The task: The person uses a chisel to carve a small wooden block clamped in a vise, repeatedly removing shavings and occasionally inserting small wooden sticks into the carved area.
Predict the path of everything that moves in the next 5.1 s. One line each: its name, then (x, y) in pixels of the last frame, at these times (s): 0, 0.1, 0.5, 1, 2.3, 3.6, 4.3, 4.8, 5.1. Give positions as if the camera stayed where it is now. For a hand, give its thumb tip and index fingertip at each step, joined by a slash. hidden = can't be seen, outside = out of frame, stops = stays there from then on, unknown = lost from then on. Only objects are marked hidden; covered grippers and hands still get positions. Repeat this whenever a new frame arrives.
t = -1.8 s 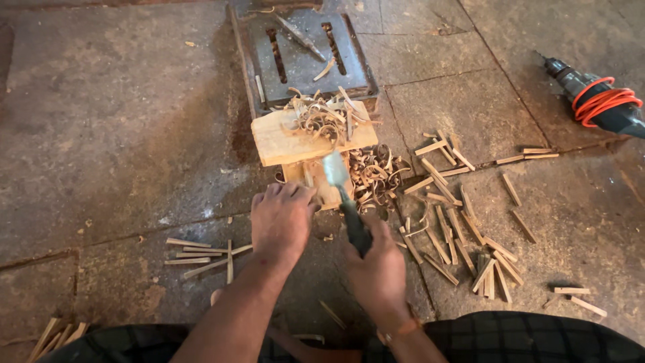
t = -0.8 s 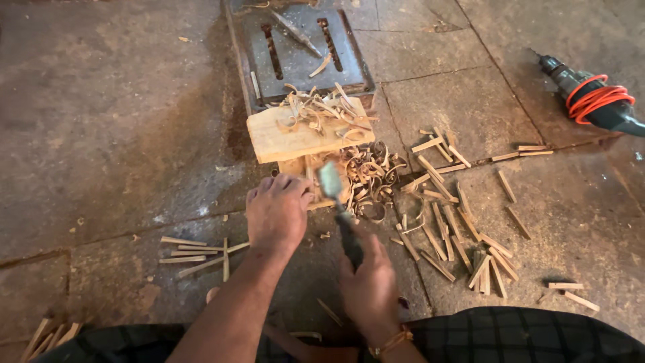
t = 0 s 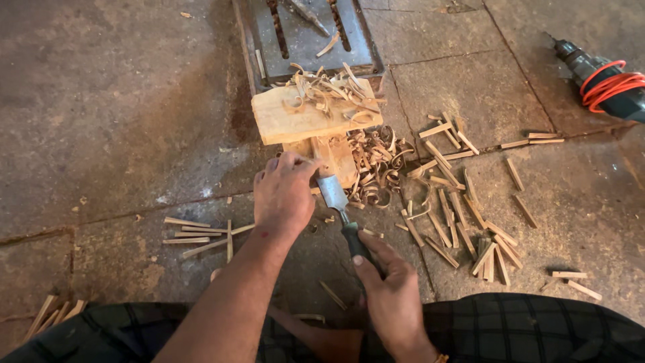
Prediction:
wide chisel with dark green handle: (347, 225) (347, 225) (340, 215) (335, 184) (363, 202) (343, 224) (330, 179) (338, 183) (367, 185)
left hand: (303, 187)/(320, 163) (306, 184)/(319, 162) (403, 217)/(379, 224) (386, 174)/(367, 180) (319, 165)/(302, 173) (328, 199)/(299, 203) (327, 170)/(310, 176) (323, 177)/(305, 155) (324, 175)/(320, 164)
right hand: (357, 261)/(360, 237) (356, 261)/(360, 238) (349, 258)/(347, 251) (342, 206)/(344, 199) (369, 231)/(372, 209) (349, 257)/(356, 233) (333, 213)/(337, 194) (342, 202)/(346, 184) (380, 202)/(371, 190)

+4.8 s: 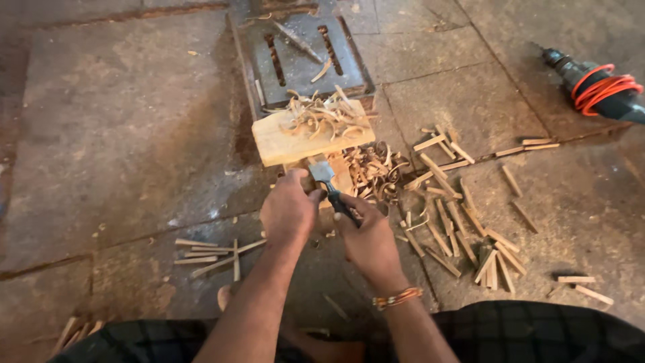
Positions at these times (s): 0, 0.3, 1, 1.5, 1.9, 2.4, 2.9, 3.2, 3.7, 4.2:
wide chisel with dark green handle: (335, 199) (361, 199) (352, 216) (352, 216) (345, 231) (340, 238) (328, 203) (329, 199) (342, 204) (350, 211)
left hand: (321, 193)/(303, 174) (322, 192)/(317, 182) (322, 185)/(308, 184) (315, 179)/(308, 186) (312, 174)/(304, 180) (325, 207)/(300, 213) (317, 173)/(298, 181) (310, 173)/(303, 175) (320, 180)/(313, 179) (308, 181)/(306, 182)
right hand: (339, 216)/(342, 199) (374, 214)/(366, 203) (357, 239)/(361, 225) (357, 243)/(361, 225) (353, 259)/(358, 231) (347, 266)/(351, 244) (335, 233)/(339, 215) (335, 216)/(335, 201) (352, 227)/(350, 211) (357, 236)/(360, 217)

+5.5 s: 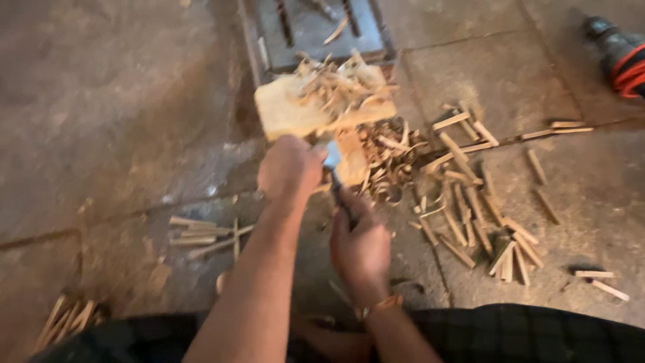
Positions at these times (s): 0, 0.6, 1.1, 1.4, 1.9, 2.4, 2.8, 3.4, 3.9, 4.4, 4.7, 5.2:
wide chisel with dark green handle: (337, 186) (348, 178) (342, 180) (343, 186) (362, 199) (365, 200) (358, 222) (351, 222) (347, 220) (337, 183) (337, 183) (361, 197)
left hand: (324, 150)/(307, 156) (331, 174)/(312, 147) (323, 175)/(307, 160) (320, 170)/(305, 157) (329, 179)/(309, 157) (326, 160)/(311, 165) (321, 153)/(310, 157) (322, 155)/(310, 159) (330, 192)/(305, 195) (325, 156)/(305, 162) (314, 150)/(306, 155) (324, 158)/(313, 157)
right hand: (342, 212)/(346, 196) (357, 202)/(357, 183) (351, 208)/(356, 185) (347, 209)/(352, 187) (367, 223)/(371, 202) (371, 231)/(375, 208) (369, 254)/(374, 231) (364, 254)/(367, 230) (353, 251)/(359, 231) (344, 213)/(346, 196) (346, 204)/(348, 187) (367, 226)/(370, 205)

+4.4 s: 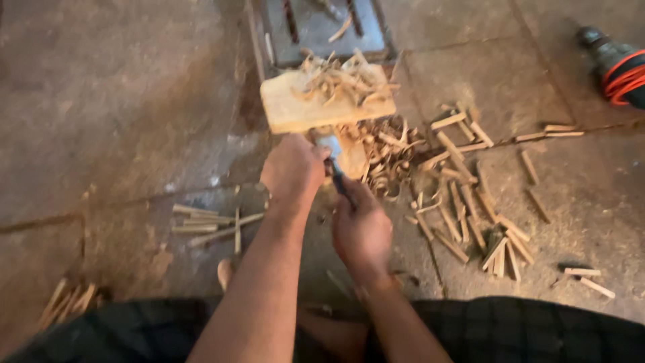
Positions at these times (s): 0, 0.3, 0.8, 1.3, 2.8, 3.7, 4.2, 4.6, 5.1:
wide chisel with dark green handle: (338, 176) (337, 176) (360, 191) (352, 214) (369, 187) (351, 213) (345, 204) (333, 173) (369, 193)
left hand: (327, 150)/(307, 156) (316, 145)/(308, 150) (325, 152)/(314, 151) (323, 150)/(312, 155) (332, 156)/(315, 156) (322, 153)/(312, 155) (329, 172)/(304, 166) (323, 147)/(305, 157) (333, 158)/(315, 152)
right hand: (344, 205)/(346, 189) (347, 196)/(348, 180) (366, 218)/(369, 199) (362, 247)/(364, 223) (376, 213)/(378, 194) (360, 242)/(364, 221) (350, 231)/(356, 213) (341, 195)/(345, 180) (376, 216)/(377, 197)

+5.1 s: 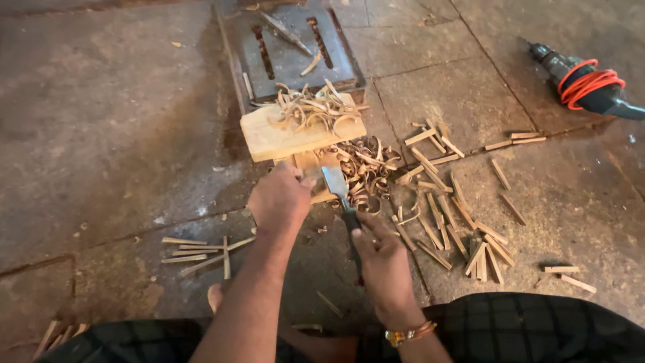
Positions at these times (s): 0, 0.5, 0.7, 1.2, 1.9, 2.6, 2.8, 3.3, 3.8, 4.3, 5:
wide chisel with dark green handle: (348, 210) (340, 224) (334, 227) (327, 220) (338, 218) (337, 225) stops
small wooden stick: (297, 168) (295, 169) (296, 169) (296, 168) (296, 172) (215, 212) (216, 253) stops
small wooden stick: (500, 173) (500, 173) (500, 173) (500, 173) (500, 173) (500, 173) (500, 173) (500, 173) (500, 173) (494, 171) (448, 128)
left hand: (312, 179)/(296, 175) (302, 173)/(291, 177) (302, 173)/(293, 178) (308, 185)/(291, 184) (297, 167)/(281, 179) (208, 219)/(214, 205) (219, 228)/(218, 217) (238, 218)/(235, 204) (249, 229)/(246, 215) (251, 246)/(248, 227) (296, 217)/(293, 201)
right hand: (355, 231)/(355, 213) (350, 253)/(352, 229) (346, 254)/(346, 230) (332, 246)/(337, 225) (341, 240)/(345, 220) (413, 162)/(408, 161) (454, 178)/(457, 177) (449, 204)/(451, 203) (443, 199)/(438, 195) (492, 185)/(492, 177) (446, 133)/(444, 130)

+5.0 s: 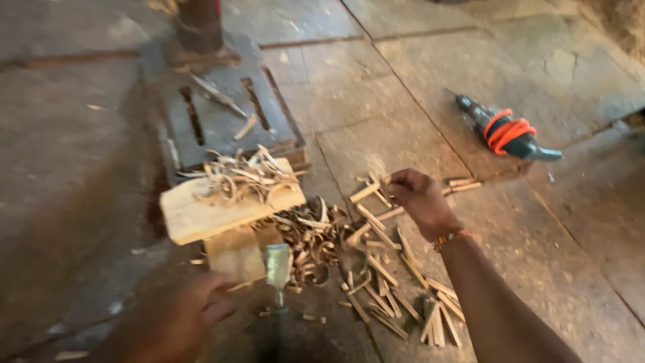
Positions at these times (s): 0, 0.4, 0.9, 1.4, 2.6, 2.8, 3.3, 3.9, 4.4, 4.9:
wide chisel with dark green handle: (279, 308) (279, 308) (279, 308) (283, 307) (275, 328) (273, 326) (273, 329) (265, 307) (255, 286) (283, 301)
small wooden stick: (388, 189) (271, 263) (209, 281) (228, 266) (219, 267) (220, 266) (211, 270) (211, 270) (211, 270) (219, 259)
left hand: (230, 308)/(228, 285) (255, 292)/(255, 246) (230, 275)/(227, 261) (237, 288)/(234, 282) (238, 291)/(239, 254) (238, 290)/(238, 255) (270, 296)/(270, 270) (327, 323)/(309, 308) (291, 258)/(287, 256) (258, 258)/(240, 259)
right hand: (388, 191)/(386, 187) (294, 249)/(291, 248) (307, 286)/(302, 281) (268, 344)/(289, 314) outside/(295, 335) outside/(294, 335) outside/(290, 341) (287, 354)/(284, 355) (269, 301)/(263, 300) (289, 334)/(298, 302)

